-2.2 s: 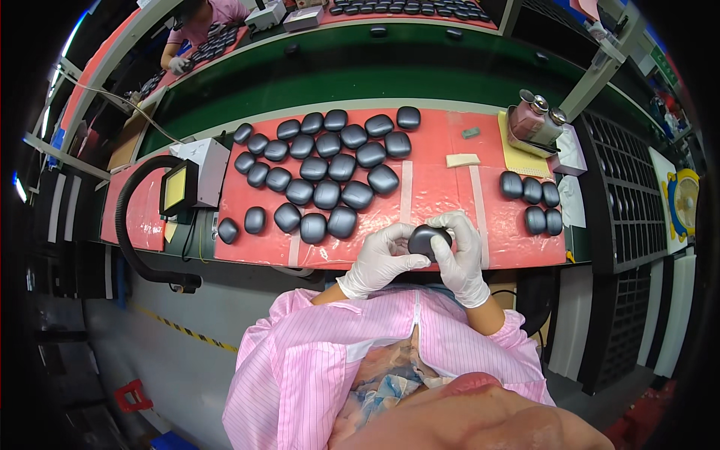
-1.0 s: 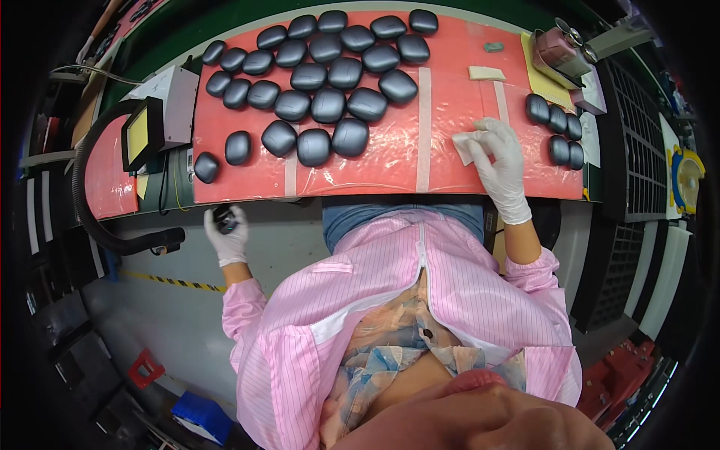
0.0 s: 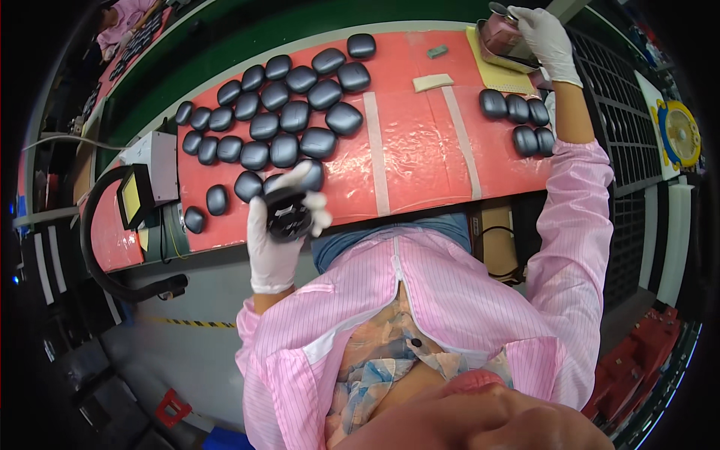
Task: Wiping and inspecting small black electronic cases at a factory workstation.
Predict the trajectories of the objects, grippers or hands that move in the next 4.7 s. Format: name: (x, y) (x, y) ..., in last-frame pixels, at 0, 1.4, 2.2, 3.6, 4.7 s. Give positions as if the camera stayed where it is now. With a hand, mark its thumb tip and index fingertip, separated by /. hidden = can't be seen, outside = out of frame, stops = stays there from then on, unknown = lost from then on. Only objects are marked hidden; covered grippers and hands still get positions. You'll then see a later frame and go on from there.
dark gray earbud case: (288, 214) (357, 182) (365, 179) (367, 189) (355, 197)
white wiping cloth: (512, 12) (385, 177) (366, 185) (394, 178) (401, 180)
left hand: (244, 197)/(303, 170) (326, 149)/(369, 158) (332, 152)/(380, 154) (336, 161)/(390, 165) (327, 196)/(371, 160)
right hand: (520, 18)/(512, 10) (396, 183)/(381, 177) (386, 187)/(365, 182) (407, 188)/(391, 177) (407, 184)/(396, 185)

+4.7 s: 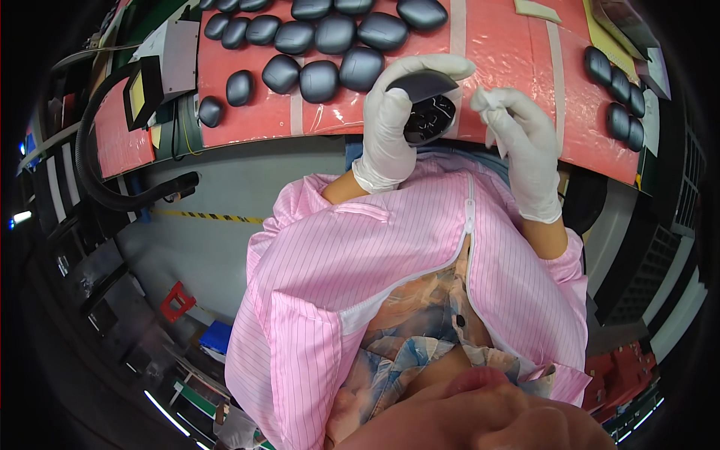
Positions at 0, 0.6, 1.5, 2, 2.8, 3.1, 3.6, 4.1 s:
dark gray earbud case: (426, 106) (414, 104) (219, 174) (300, 139) (383, 118) (397, 100) (398, 101) (405, 98)
white wiping cloth: (484, 102) (429, 118) (482, 64) (350, 129) (461, 87) (392, 137) (413, 132) (416, 133)
left hand: (394, 94)/(452, 67) (375, 101)/(443, 68) (204, 186)/(210, 166) (277, 159)/(320, 85) (344, 125)/(409, 63) (359, 102)/(402, 57) (344, 83)/(409, 52) (349, 96)/(418, 50)
right hand: (489, 109)/(475, 107) (455, 136)/(427, 121) (487, 74)/(482, 64) (377, 128)/(355, 123) (466, 103)/(461, 91) (408, 147)/(390, 139) (434, 132)/(416, 124) (432, 150)/(416, 146)

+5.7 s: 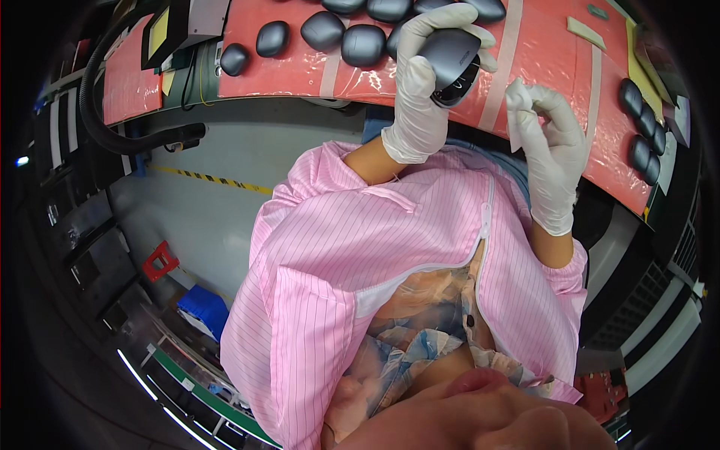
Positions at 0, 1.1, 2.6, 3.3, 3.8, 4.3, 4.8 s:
dark gray earbud case: (449, 65) (481, 93) (493, 85) (514, 100) (507, 93) (493, 99) (503, 88)
white wiping cloth: (518, 99) (530, 86) (544, 94) (571, 81) (551, 69) (513, 88) (499, 119)
left hand: (415, 55)/(458, 11) (450, 47)/(494, 85) (469, 58)/(514, 75) (494, 64)/(533, 85) (484, 56)/(525, 80) (451, 46)/(510, 86) (504, 124)/(505, 43)
right hand: (516, 107)/(510, 94) (534, 103)/(527, 91) (523, 109)/(525, 89) (521, 122)/(540, 68) (540, 110)/(548, 70) (520, 108)/(513, 90) (529, 123)/(518, 107)

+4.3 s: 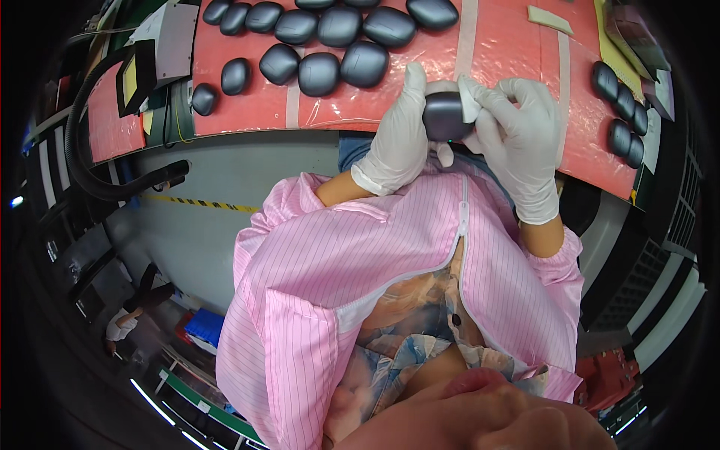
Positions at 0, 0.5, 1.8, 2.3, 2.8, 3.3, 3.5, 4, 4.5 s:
dark gray earbud case: (447, 116) (455, 104) (472, 120) (467, 127) (477, 139) (595, 123) (598, 120) (604, 122) (604, 122)
white wiping cloth: (469, 99) (458, 133) (516, 86) (534, 91) stops
dark gray earbud case: hidden hidden hidden hidden hidden outside outside (551, 72) (514, 121)
left hand: (403, 63)/(471, 92) (467, 134)/(458, 50) (475, 152)/(458, 37) (472, 163)/(459, 44) (487, 171)/(484, 64) outside outside (534, 101)/(534, 20) (500, 156)/(499, 116)
right hand: (483, 115)/(473, 98) (494, 129)/(480, 115) (511, 113)/(514, 82) (510, 95)/(497, 101) (488, 154)/(494, 122) (593, 118)/(603, 109) (600, 119)/(608, 109) (564, 84)/(556, 47) (529, 119)/(530, 92)

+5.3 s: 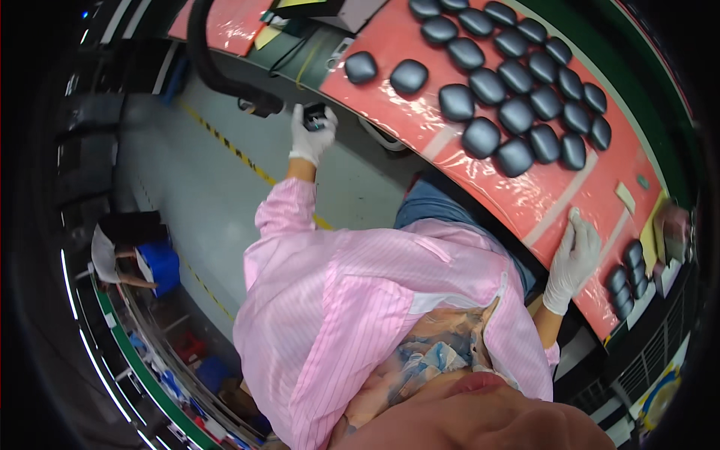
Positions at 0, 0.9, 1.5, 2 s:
white wiping cloth: (574, 215) (692, 219) (570, 218) (560, 236)
dark gray earbud case: (315, 117) (463, 164) (554, 206) (552, 215)
left hand: (298, 105)/(317, 108) (436, 109)/(486, 143) (552, 152)/(574, 198) (551, 155)/(574, 212)
right hand: (571, 224)/(574, 210) (691, 224)/(693, 218) (565, 236)/(567, 218) (563, 242)/(564, 238)

